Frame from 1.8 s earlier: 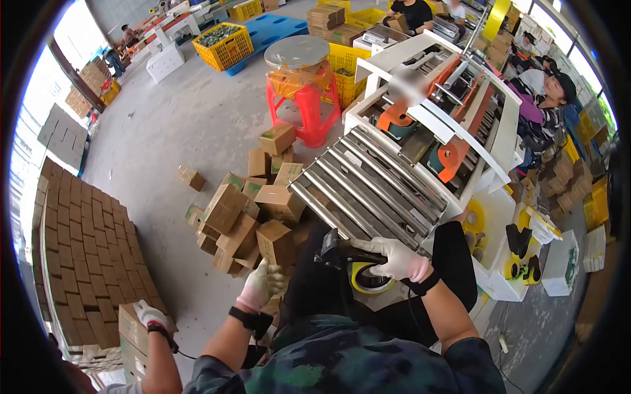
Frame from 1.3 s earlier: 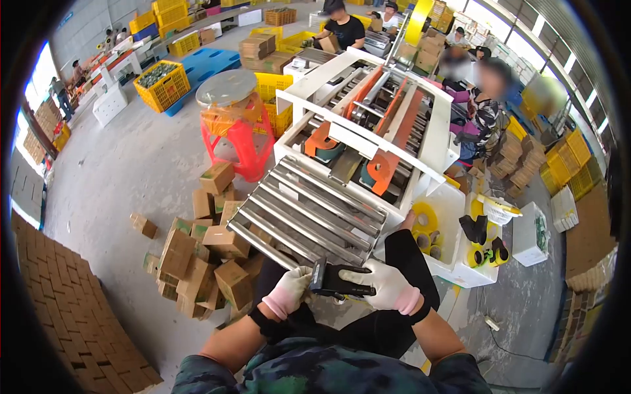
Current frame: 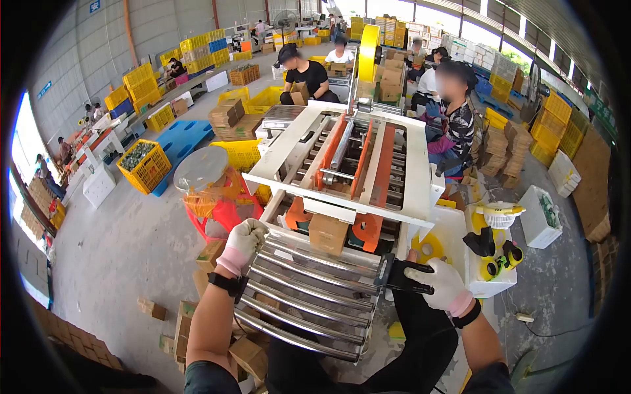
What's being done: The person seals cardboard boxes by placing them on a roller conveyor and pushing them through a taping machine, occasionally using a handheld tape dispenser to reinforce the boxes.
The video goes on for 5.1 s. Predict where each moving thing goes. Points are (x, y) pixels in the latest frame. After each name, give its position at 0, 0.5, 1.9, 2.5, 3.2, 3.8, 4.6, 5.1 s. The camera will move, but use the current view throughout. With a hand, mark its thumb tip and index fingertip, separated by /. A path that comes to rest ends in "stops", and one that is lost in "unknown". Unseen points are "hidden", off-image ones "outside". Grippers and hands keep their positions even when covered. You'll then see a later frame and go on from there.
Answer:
black handheld tape dispenser: (402, 275) (353, 267) (309, 370) (357, 349) (360, 347) (417, 339) (409, 345) (409, 341)
small brown cardboard box: (328, 233) (319, 261) hidden hidden hidden hidden hidden hidden
left hand: (261, 233)/(266, 232) (299, 258)/(301, 257) (232, 351)/(251, 354) (323, 341)/(332, 342) (335, 340)/(337, 342) (266, 316)/(271, 319) (276, 318)/(279, 320) (269, 316)/(273, 319)
right hand: (423, 287)/(407, 276) (373, 275)/(353, 264) (334, 374)/(299, 368) (383, 357)/(364, 349) (383, 356)/(362, 348) (442, 344)/(423, 340) (434, 348)/(408, 346) (434, 345)/(410, 343)

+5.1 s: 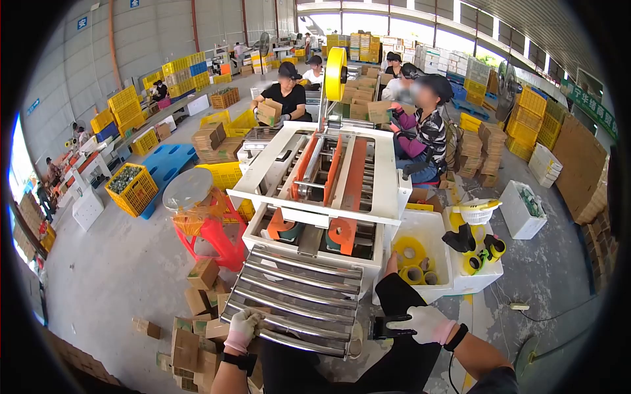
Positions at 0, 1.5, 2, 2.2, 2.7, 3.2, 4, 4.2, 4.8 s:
black handheld tape dispenser: (388, 327) (358, 255) (315, 304) (308, 321) (312, 334) (316, 351) (359, 331) (369, 306) (329, 276)
small brown cardboard box: hidden (298, 258) (281, 302) (270, 312) (273, 321) (195, 335) stops
small brown cardboard box: hidden hidden hidden hidden hidden hidden (298, 243) (298, 243) (293, 269)
left hand: (258, 314)/(261, 316) (257, 241)/(260, 242) (270, 299)/(265, 291) (270, 302)/(250, 286) (286, 328)/(259, 292) (284, 339)/(305, 340) (261, 323)/(265, 324) (246, 282)/(251, 285) (279, 268)/(283, 266)
right hand: (414, 330)/(389, 328) (381, 260)/(359, 254) (341, 309)/(314, 303) (335, 326)/(309, 320) (329, 337)/(306, 325) (343, 355)/(313, 348) (382, 335)/(355, 331) (392, 311)/(370, 305) (350, 284)/(327, 275)

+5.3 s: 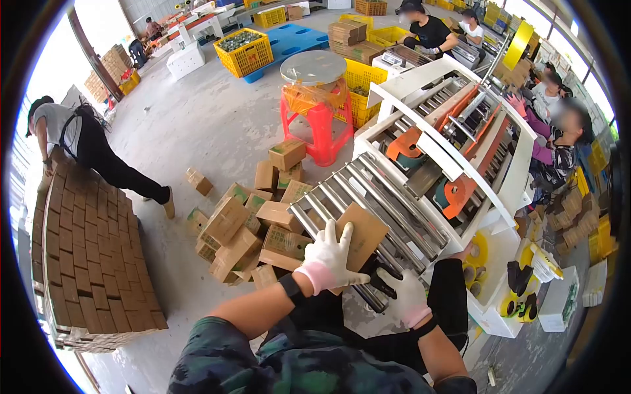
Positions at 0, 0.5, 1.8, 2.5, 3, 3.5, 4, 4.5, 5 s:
black handheld tape dispenser: (379, 279) (387, 300) (438, 325) (432, 323) (453, 298) (468, 239) (406, 257) (370, 297) (393, 302)
small brown cardboard box: (355, 241) (237, 249) (237, 249) (237, 249) (237, 249) (237, 249) (237, 249) (237, 249) hidden
small brown cardboard box: hidden hidden hidden hidden (464, 178) (464, 178) (383, 222) (350, 258) (247, 271)
left hand: (365, 274)/(347, 223) (283, 252)/(267, 226) (341, 242)/(341, 246) (339, 239)/(337, 245) (354, 193)/(354, 197) (378, 150)/(380, 151) (365, 224)/(366, 209) (364, 283)/(347, 226) (292, 250)/(281, 233)
right hand: (389, 293)/(379, 272) (394, 318)/(395, 289) (449, 341)/(438, 326) (445, 341)/(435, 325) (459, 317)/(454, 297) (475, 258)/(470, 240) (421, 274)/(406, 256) (378, 305)/(373, 283) (402, 323)/(402, 298)

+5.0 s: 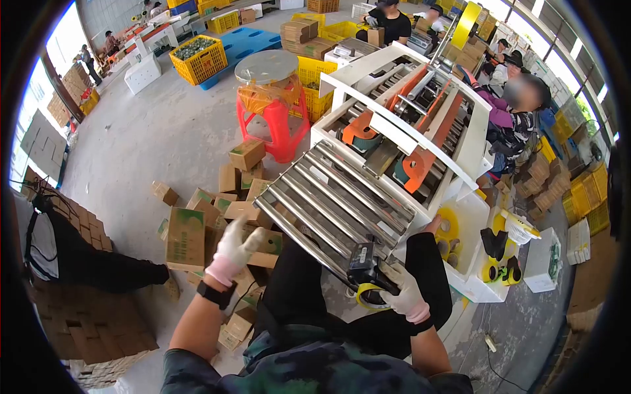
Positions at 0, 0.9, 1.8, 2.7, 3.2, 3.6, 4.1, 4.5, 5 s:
black handheld tape dispenser: (369, 273) (365, 312) (405, 309) (404, 199) (373, 225) (383, 232) (379, 237) (376, 249) (370, 271)
small brown cardboard box: hidden hidden hidden (357, 179) (335, 202) (351, 199) (348, 203) (333, 210) hidden
left hand: (261, 235)/(249, 222) (332, 286)/(335, 290) (308, 245)/(308, 250) (337, 156)/(335, 159) (326, 181)/(315, 162) (364, 219)/(348, 172) (366, 218)/(344, 174) (338, 218)/(325, 169) (337, 247)/(352, 254)
right hand: (382, 292)/(376, 267) (390, 327)/(374, 314) (419, 324)/(407, 307) (419, 217)/(407, 196) (391, 246)/(375, 222) (397, 251)/(384, 226) (393, 245)/(377, 220) (392, 263)/(378, 237) (395, 289)/(381, 266)

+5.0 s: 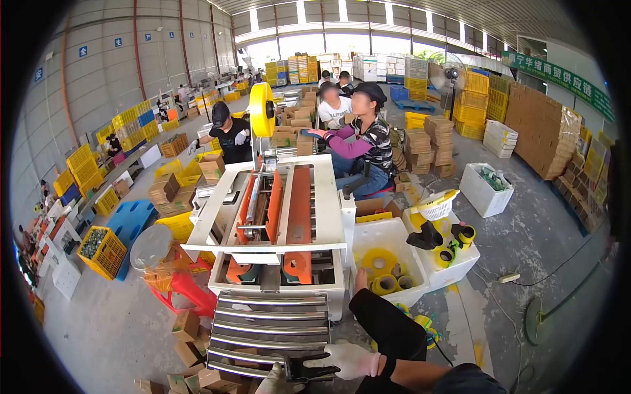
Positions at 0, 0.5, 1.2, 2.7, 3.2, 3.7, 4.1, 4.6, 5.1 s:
black handheld tape dispenser: (309, 367) (314, 372) (356, 351) (299, 294) (292, 352) (295, 359) (312, 367) (302, 373) (333, 358)
small brown cardboard box: hidden hidden hidden (262, 299) (254, 353) (244, 352) (221, 371) (155, 393) (155, 393)
left hand: (276, 366)/(293, 362) (299, 374)/(301, 372) (241, 363)/(248, 366) (235, 298)/(239, 297) (242, 342)/(236, 340) (269, 357)/(227, 332) (242, 380)/(202, 356) (274, 370)/(290, 368) (232, 367)/(238, 369)
right hand: (334, 368)/(303, 364) (343, 371)/(310, 369) (384, 349)/(355, 351) (319, 295)/(296, 291) (317, 352)/(285, 350) (313, 358)/(287, 353) (332, 367)/(303, 362) (330, 373)/(295, 372) (357, 357)/(324, 360)

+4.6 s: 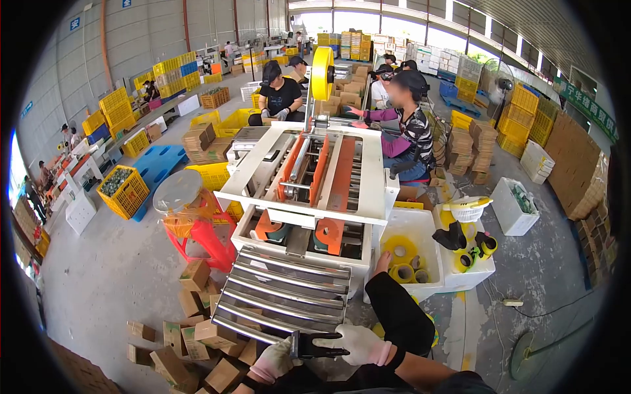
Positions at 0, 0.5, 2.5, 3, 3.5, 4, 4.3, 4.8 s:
black handheld tape dispenser: (315, 345) (352, 335) hidden (310, 328) (349, 343) (321, 350) (324, 354) (358, 340)
small brown cardboard box: hidden hidden (274, 295) (272, 306) (235, 322) hidden hidden hidden
left hand: (286, 337)/(302, 338) (242, 326)/(247, 329) (255, 291)/(250, 276) (288, 316)/(259, 280) (242, 329)/(214, 298) (286, 337)/(310, 341) (302, 349)/(312, 348) (236, 331)/(243, 334)
right hand: (343, 350)/(311, 343) (374, 339)/(344, 336) (328, 323)/(306, 308) (334, 337)/(310, 319) (368, 354)/(349, 333) (347, 356)/(319, 346) (353, 360)/(323, 350) (385, 344)/(358, 341)

